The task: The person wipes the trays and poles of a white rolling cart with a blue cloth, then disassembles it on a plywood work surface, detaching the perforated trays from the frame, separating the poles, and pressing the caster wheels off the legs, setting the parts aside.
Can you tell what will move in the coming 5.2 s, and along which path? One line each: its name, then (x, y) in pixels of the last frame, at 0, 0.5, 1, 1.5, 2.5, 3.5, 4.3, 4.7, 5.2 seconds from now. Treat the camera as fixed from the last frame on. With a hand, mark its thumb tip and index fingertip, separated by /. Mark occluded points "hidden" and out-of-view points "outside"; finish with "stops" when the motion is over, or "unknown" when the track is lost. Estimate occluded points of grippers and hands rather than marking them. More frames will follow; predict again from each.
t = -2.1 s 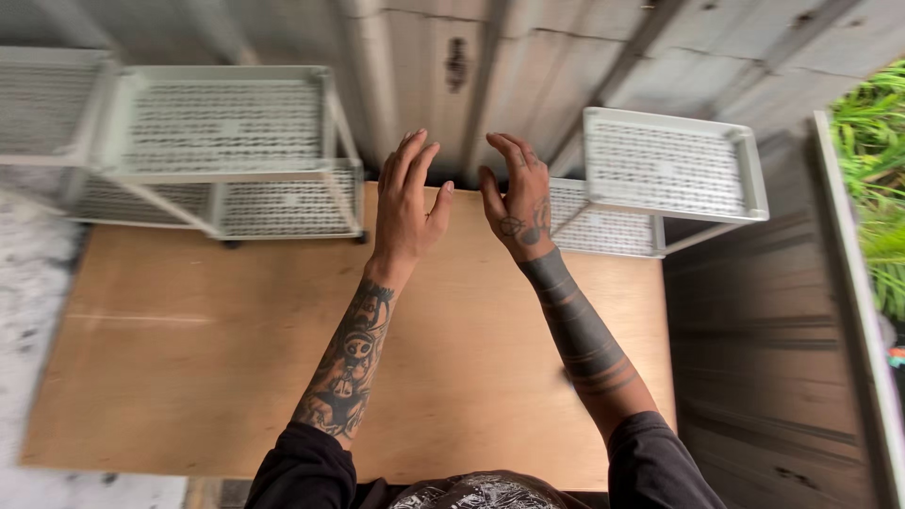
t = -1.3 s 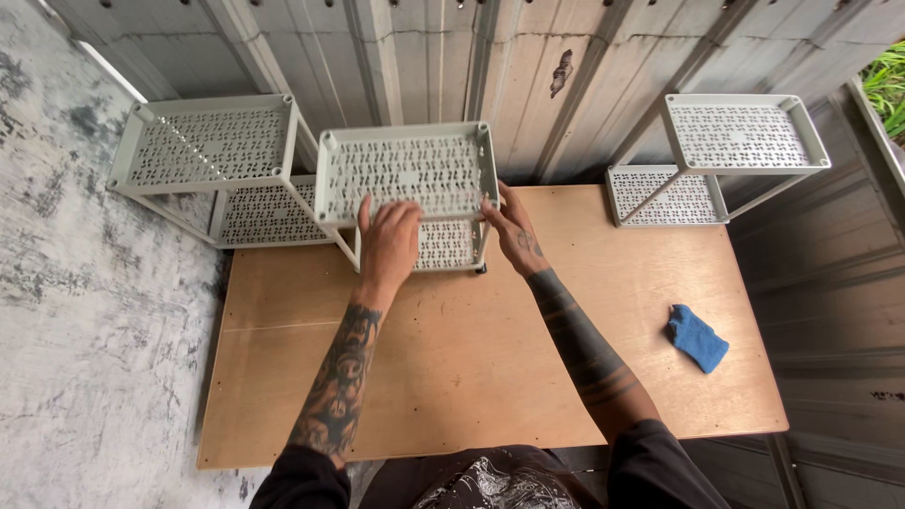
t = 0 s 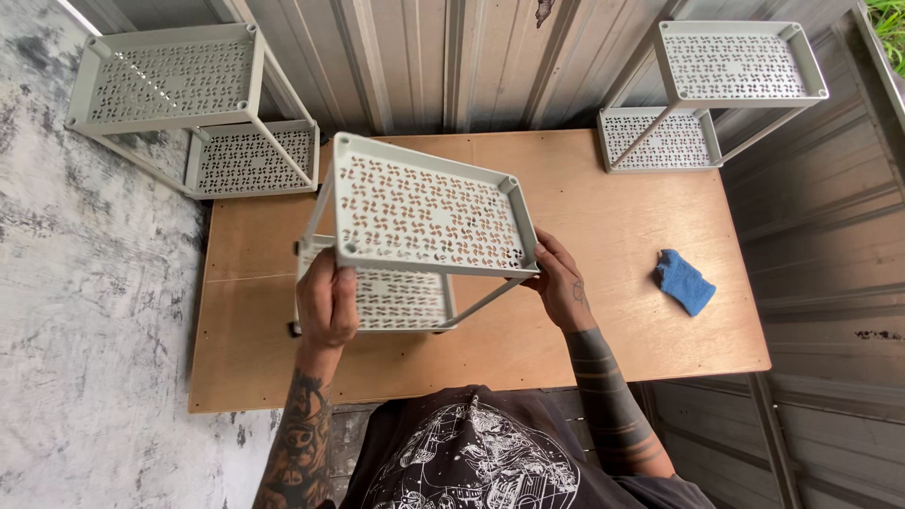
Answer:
white perforated tray without wheels: (436, 212) (491, 216) (525, 228) (531, 221) (518, 244) (527, 239) (515, 242) (512, 255) (514, 258)
white perforated tray with black casters: (382, 293) (348, 245) (374, 240) (382, 236) (366, 237) (370, 241) (386, 276) (377, 270) (376, 271)
white pole: hidden (433, 228) (442, 229) (452, 225) (456, 235) hidden (432, 191) (414, 205) (412, 209)
white pole: (484, 301) (480, 288) (420, 297) (422, 293) (451, 302) (458, 270) (433, 216) (405, 227) (401, 232)
white pole: (363, 289) (371, 276) (431, 277) (436, 272) (452, 281) (465, 283) (466, 314) (467, 327) (466, 327)
white pole: (320, 202) (396, 169) (440, 183) (442, 183) (414, 189) (406, 192) (461, 336) (462, 349) (462, 353)
left hand: (346, 264)/(354, 255) (478, 267)/(473, 258) (519, 288)/(516, 274) (522, 288)/(513, 280) (499, 190)/(501, 186) (503, 189)/(503, 188) (512, 326)/(514, 312) (480, 196)/(477, 182) (485, 196)/(474, 198)
right hand: (541, 246)/(526, 227) (512, 269)/(505, 254) (548, 259)/(536, 244) (528, 265)/(524, 253) (507, 203)/(507, 175) (516, 205)/(516, 183) (552, 316)/(541, 298) (500, 217)/(507, 194) (494, 212)/(503, 182)

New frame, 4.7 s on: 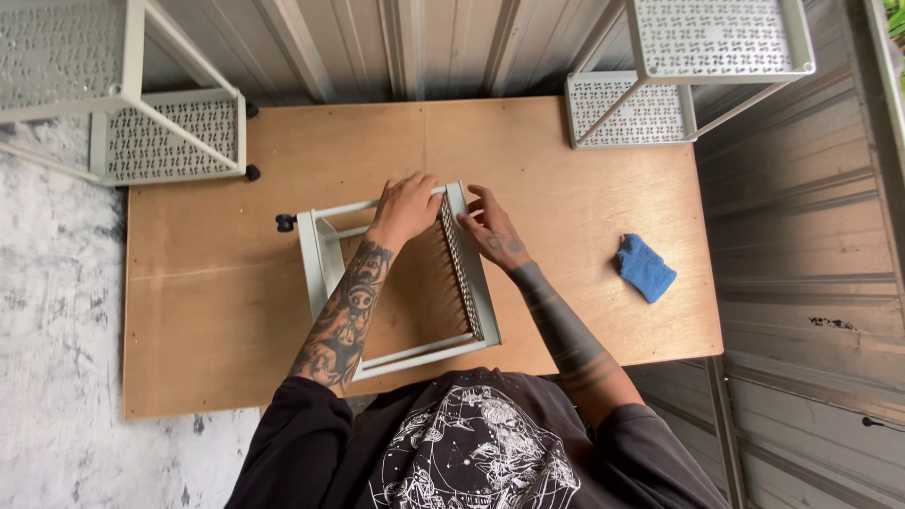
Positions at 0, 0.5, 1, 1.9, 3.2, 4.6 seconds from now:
white perforated tray without wheels: (470, 266) (474, 267) (472, 254) (466, 249) (503, 244) (530, 258)
white perforated tray with black casters: (324, 283) (326, 284) (309, 275) (301, 302) (297, 284) (272, 296)
white pole: (365, 206) (364, 210) (355, 191) (407, 330) (403, 319) (386, 311)
white pole: (356, 230) (354, 234) (330, 210) (352, 230) (361, 215) (353, 204)
white pole: (417, 351) (421, 353) (410, 314) hidden (412, 245) (368, 247)
white pole: (421, 359) (423, 363) (421, 355) hidden (404, 325) hidden
left hand: (438, 194)/(436, 178) (445, 193)/(434, 194) (438, 188)/(441, 170) (441, 217)/(435, 187) (445, 203)/(435, 190) (510, 302)/(513, 295)
right hand: (460, 217)/(470, 189) (456, 209)/(466, 174) (461, 213)/(473, 167) (469, 252)/(470, 197) (492, 235)/(504, 175) (559, 325)/(547, 320)

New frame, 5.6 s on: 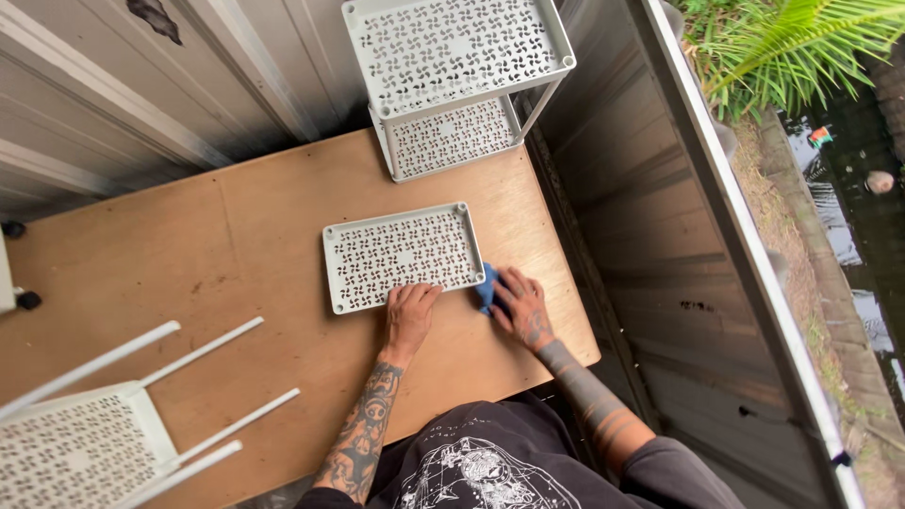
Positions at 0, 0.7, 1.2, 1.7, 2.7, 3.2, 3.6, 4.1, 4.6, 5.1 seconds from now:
white perforated tray without wheels: (403, 257) (427, 246) (423, 268) stops
white perforated tray with black casters: (71, 460) (71, 460) (71, 460) (69, 469) (82, 463) (47, 484) outside stops
white pole: (163, 484) (163, 484) (163, 484) outside outside (210, 488) (312, 409) (418, 310) (414, 301) (410, 332)
blue cloth: (491, 290) (458, 338) (463, 363) stops
left hand: (432, 298)/(440, 289) (455, 293)/(459, 274) (356, 425)/(349, 405) outside outside outside (242, 467)/(232, 444) (380, 320)/(382, 312) (382, 315)/(385, 306) (217, 481)/(209, 461)
right hand: (493, 309)/(492, 281) (476, 353)/(466, 331) (395, 347)/(385, 335) outside outside outside (269, 454)/(245, 444) (425, 313)/(417, 303) (429, 297)/(424, 289) (260, 372)/(249, 362)

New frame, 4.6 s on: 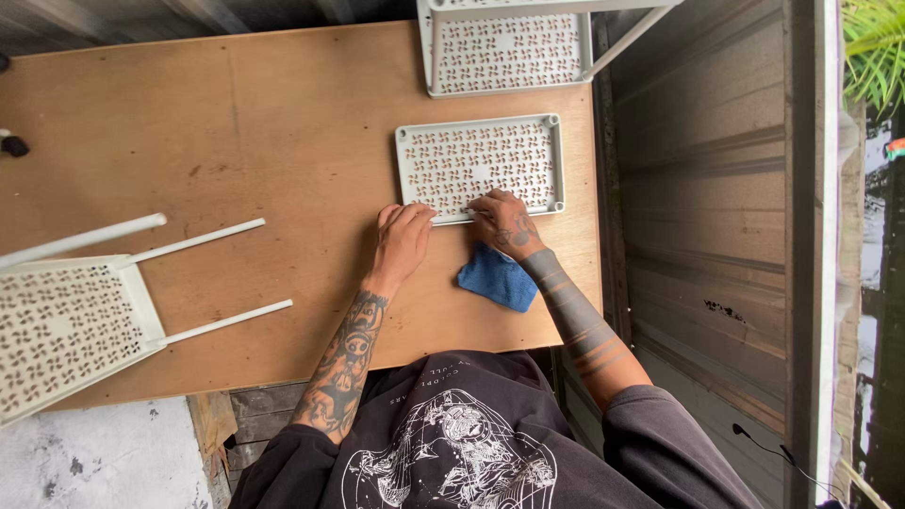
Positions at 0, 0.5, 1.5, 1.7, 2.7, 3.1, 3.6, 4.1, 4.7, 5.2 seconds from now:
white perforated tray with black casters: (59, 332) (59, 332) (46, 371) (40, 370) (28, 351) (28, 351) (28, 351) (28, 351) (50, 351) (35, 311)
white pole: (464, 216) (477, 246) stops
white pole: (74, 242) (74, 242) (163, 246) (152, 249) (359, 260) (454, 215) (464, 221) (491, 234) stops
white pole: (198, 239) (198, 239) (198, 239) (198, 239) (198, 239) (198, 239) (198, 239) (198, 239) (198, 239) (292, 283)
white pole: (228, 321) (228, 321) (228, 321) (228, 321) (228, 321) (228, 321) (228, 321) (228, 321) (279, 330) (282, 340)
left hand: (428, 223)/(433, 214) (262, 337)/(258, 315) (30, 323)/outside (29, 319)/outside (286, 277)/(289, 255) (415, 224)/(419, 214) (418, 219)/(427, 209) (300, 330)/(302, 314) (201, 361)/(171, 357) (175, 321)/(146, 303)
right hand: (478, 217)/(474, 207) (313, 242)/(303, 230) (20, 307)/(43, 286) (41, 292)/outside (311, 273)/(300, 261) (461, 223)/(456, 211) (482, 215)/(476, 210) (346, 265)/(332, 253) (248, 350)/(228, 338) (212, 357)/(203, 338)

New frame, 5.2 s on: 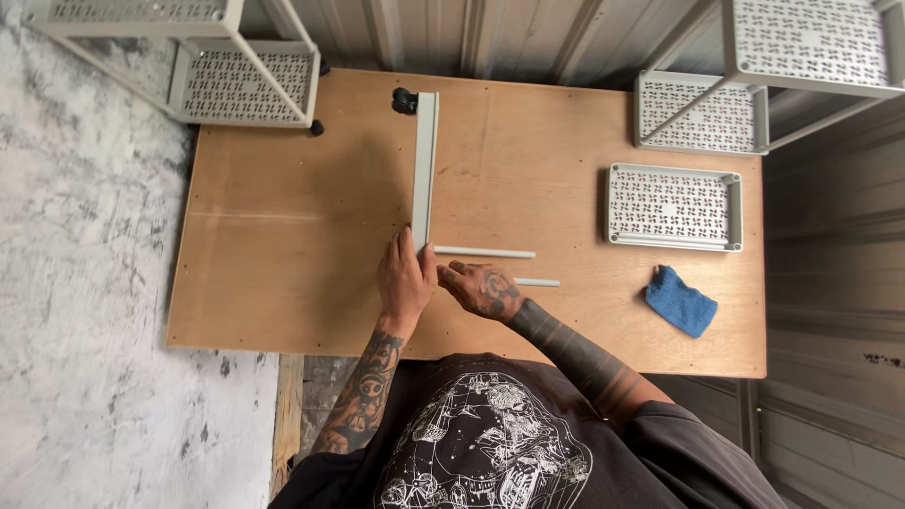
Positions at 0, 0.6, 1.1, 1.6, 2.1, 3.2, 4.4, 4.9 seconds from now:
white perforated tray with black casters: (424, 184) (457, 184) (457, 182) (457, 180) (459, 181) (458, 178) (459, 182) (467, 179)
white pole: (484, 252) (506, 274) (509, 281) (507, 279) (512, 283) (516, 276) (529, 259) (577, 246)
left hand: (429, 246)/(409, 228) (452, 230)/(435, 218) (453, 228)/(439, 217) (454, 228)/(440, 215) (459, 228)/(441, 211) (460, 229)/(443, 211) (459, 225)/(442, 209) (472, 220)/(452, 198)
right hand: (443, 285)/(437, 269) (456, 271)/(456, 276) (456, 276)/(454, 262) (470, 262)/(476, 286) (471, 275)/(485, 272) (480, 275)/(490, 264) (493, 266)/(494, 253) (551, 259)/(543, 244)

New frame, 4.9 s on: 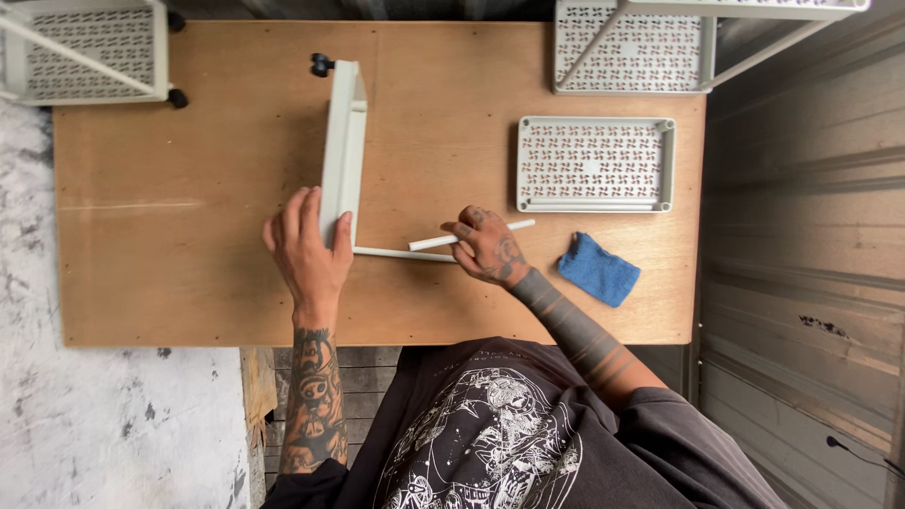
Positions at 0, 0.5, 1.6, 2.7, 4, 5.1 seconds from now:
white perforated tray with black casters: (344, 158) (330, 162) (349, 176) (313, 196) (307, 192) (356, 208)
white pole: (472, 235) (566, 194) (601, 198) stops
white pole: (406, 254) (401, 253) (423, 264) (409, 275) (416, 281) (463, 225)
left hand: (345, 214)/(318, 190) (523, 214)/(530, 184) (359, 283)/(329, 261) (320, 234)/(305, 185) (287, 219)/(271, 172) (306, 241)/(275, 215)
right hand: (455, 243)/(446, 226) (557, 194)/(554, 181) (384, 266)/(373, 249) (334, 262)/(342, 257) (385, 252)/(398, 248) (462, 222)/(470, 206)

